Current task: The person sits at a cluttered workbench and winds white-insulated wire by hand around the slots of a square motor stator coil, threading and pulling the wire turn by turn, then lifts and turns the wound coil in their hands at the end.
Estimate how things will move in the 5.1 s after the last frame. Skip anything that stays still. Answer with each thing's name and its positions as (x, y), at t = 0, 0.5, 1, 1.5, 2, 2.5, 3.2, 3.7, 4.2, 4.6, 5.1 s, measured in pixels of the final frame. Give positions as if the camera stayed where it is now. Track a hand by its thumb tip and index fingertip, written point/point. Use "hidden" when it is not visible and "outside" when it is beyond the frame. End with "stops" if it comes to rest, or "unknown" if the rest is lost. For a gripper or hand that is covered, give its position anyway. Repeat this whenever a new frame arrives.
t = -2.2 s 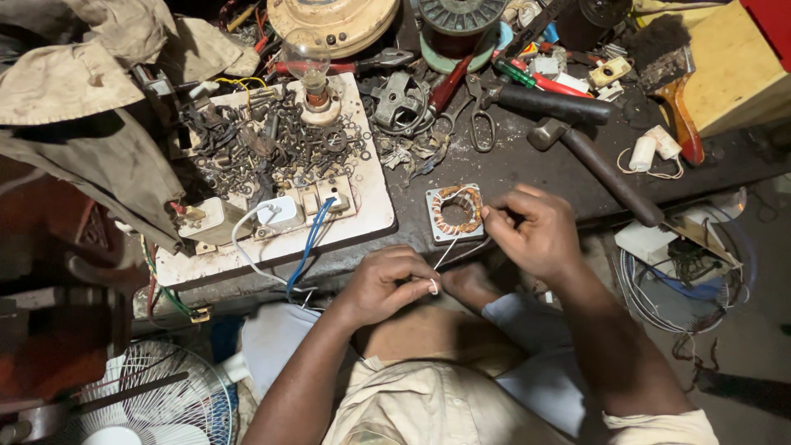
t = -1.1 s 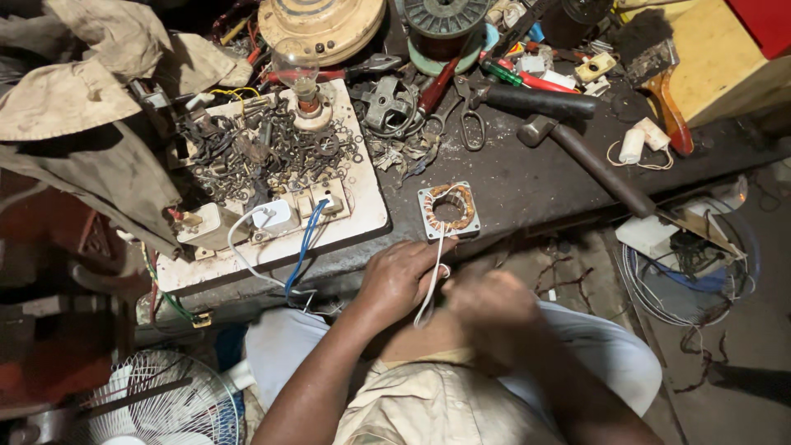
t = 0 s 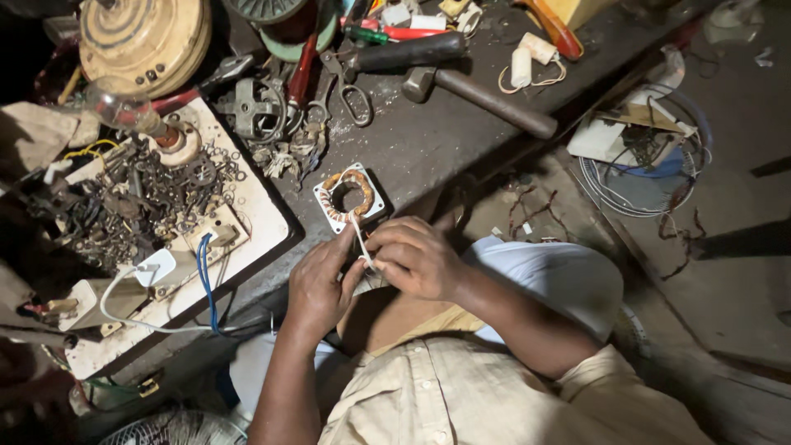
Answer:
thin white winding wire: (362, 244) (374, 254) (384, 250) (388, 256) (415, 248) (369, 235) (394, 238) (387, 231) (381, 229) (381, 231) (379, 242)
left hand: (364, 261)/(350, 222) (369, 265)/(352, 216) (371, 269)/(349, 220) (375, 269)/(349, 217) (377, 269)/(351, 219) (373, 269)/(350, 218) (376, 271)/(352, 220) (375, 269)/(352, 221) (375, 269)/(352, 221) (374, 269)/(352, 224) (373, 273)/(378, 235)
right hand: (377, 265)/(378, 254) (392, 320)/(395, 307) (425, 260)/(425, 258) (416, 297)/(419, 292) (463, 285)/(465, 263) (386, 234)/(390, 222) (421, 271)/(420, 268) (430, 255)/(432, 249) (399, 222)/(400, 220) (398, 231)/(400, 226) (392, 277)/(380, 271)

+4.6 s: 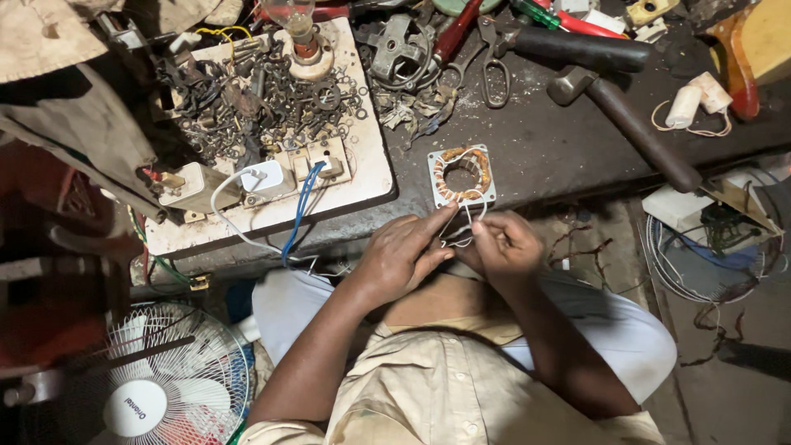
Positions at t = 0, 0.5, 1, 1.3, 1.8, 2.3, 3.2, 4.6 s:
thin white winding wire: (467, 220) (462, 230) (455, 228) (446, 229) (450, 233) (454, 236) (441, 225) (437, 224)
left hand: (450, 256)/(451, 204) (446, 258)/(470, 225) (446, 265)/(463, 222) (440, 267)/(454, 226) (435, 267)/(445, 223) (430, 262)/(436, 210) (427, 259)/(434, 210) (428, 252)/(421, 202)
right hand: (478, 225)/(482, 221) (457, 269)/(450, 258) (467, 253)/(472, 244) (455, 233)/(449, 226) (467, 261)/(468, 265) (478, 282)/(479, 277) (457, 223)/(460, 216) (448, 258)/(456, 232)

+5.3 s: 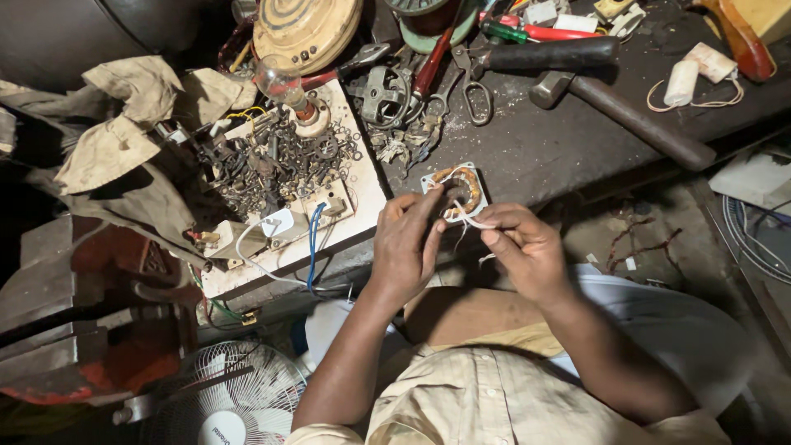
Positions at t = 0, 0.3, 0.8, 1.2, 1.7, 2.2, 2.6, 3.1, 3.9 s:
thin white winding wire: (471, 221) (475, 228) (487, 222) (478, 195) (467, 179) (467, 182) (485, 244) (509, 290) (499, 292)
left hand: (442, 222)/(436, 186) (450, 222)/(445, 183) (460, 217)/(455, 186) (461, 218)/(451, 199) (458, 229)/(471, 206) (461, 229)/(470, 205) (456, 228)/(471, 207) (450, 232)/(465, 202) (467, 228)/(456, 199)
right hand: (489, 236)/(487, 227) (496, 247)/(493, 241) (510, 238)/(506, 231) (497, 208)/(492, 200) (489, 183)/(484, 180) (475, 229)/(479, 226) (496, 296)/(513, 294) (551, 396)/(573, 384) (532, 388)/(538, 378)

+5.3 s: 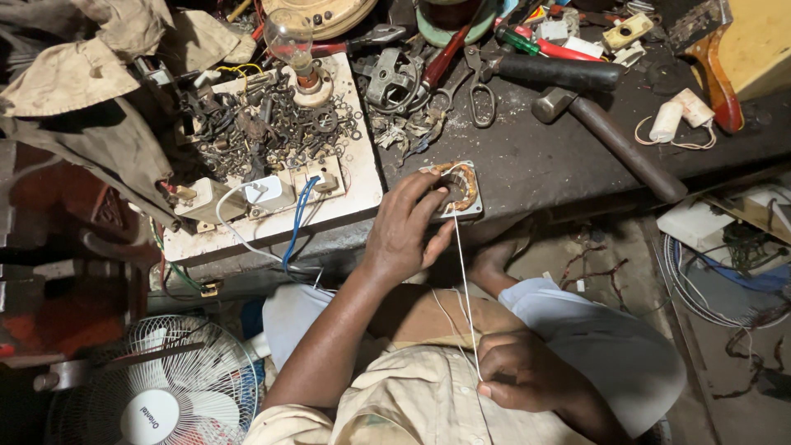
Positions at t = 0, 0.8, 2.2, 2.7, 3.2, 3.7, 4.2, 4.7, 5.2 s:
thin white winding wire: (467, 294) (461, 293) (448, 286) (452, 236) (448, 243) (433, 235) (433, 229) (436, 236) (422, 255)
left hand: (450, 223)/(442, 189) (445, 225)/(446, 198) (449, 262)/(458, 242) (460, 296)/(464, 278) (458, 299)/(472, 284) (448, 270)/(441, 262) (449, 262)/(440, 255) (451, 267)/(443, 262) (429, 253)/(421, 246)
right hand: (484, 393)/(492, 383) (474, 389)/(484, 380) (446, 379)/(457, 370) (543, 290)/(506, 281) (481, 293)/(481, 251) (488, 284)/(493, 277) (487, 282)/(496, 282) (498, 286)/(504, 284) (518, 297)/(526, 286)

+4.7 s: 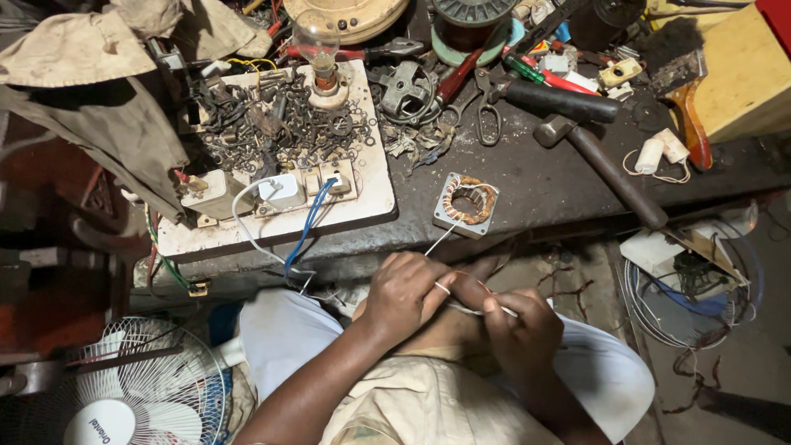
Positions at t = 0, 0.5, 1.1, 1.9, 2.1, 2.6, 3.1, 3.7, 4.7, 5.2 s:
thin white winding wire: (435, 247) (424, 265) (439, 249) (443, 250) (438, 245) (433, 234) (431, 237) (416, 233) (436, 238) (440, 233)
green-handled screwdriver: (524, 69) (524, 69) (516, 59) (635, 93) (603, 188) (470, 281) (456, 305) (418, 297) hidden hidden
left hand: (451, 279)/(443, 274) (431, 264)/(423, 257) (446, 251)/(436, 246) (449, 251)/(438, 246) (442, 240)/(433, 235) (423, 209)/(422, 212) (424, 210)/(425, 211) (393, 206)/(404, 210) (421, 210)/(424, 211) (433, 211)/(431, 211)
right hand: (491, 300)/(497, 298) (501, 311)/(510, 301) (510, 63)/(530, 30) (674, 66)/(679, 40) (638, 191)/(648, 174) (482, 293)/(492, 281) (452, 311)/(446, 287) (428, 307)/(411, 292) (438, 342)/(431, 330) (432, 366)/(431, 357)

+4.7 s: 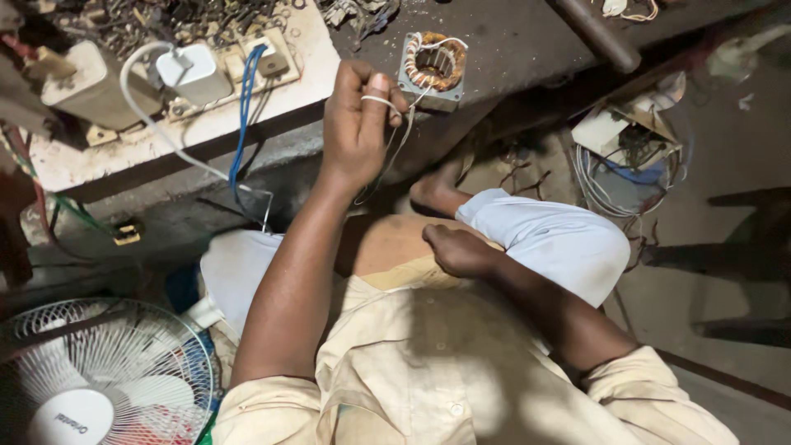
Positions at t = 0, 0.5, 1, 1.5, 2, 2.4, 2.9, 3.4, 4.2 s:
thin white winding wire: (402, 114) (406, 104) (408, 97) (409, 103) (411, 106) (411, 107) (415, 114) (419, 117) (412, 119)
left hand: (380, 80)/(382, 85) (394, 76)/(392, 80) (407, 79)/(403, 86) (407, 92)/(403, 96) (406, 86)/(402, 91) (406, 92)/(402, 95) (413, 98)/(406, 99) (415, 104)/(408, 104) (414, 113)/(404, 111)
right hand: (420, 240)/(410, 231) (418, 265)/(415, 256) (399, 276)/(399, 275) (428, 271)/(412, 263) (428, 270)/(421, 265) (415, 263)/(417, 255) (423, 267)/(424, 259) (424, 267)/(426, 260) (433, 274)/(426, 266)

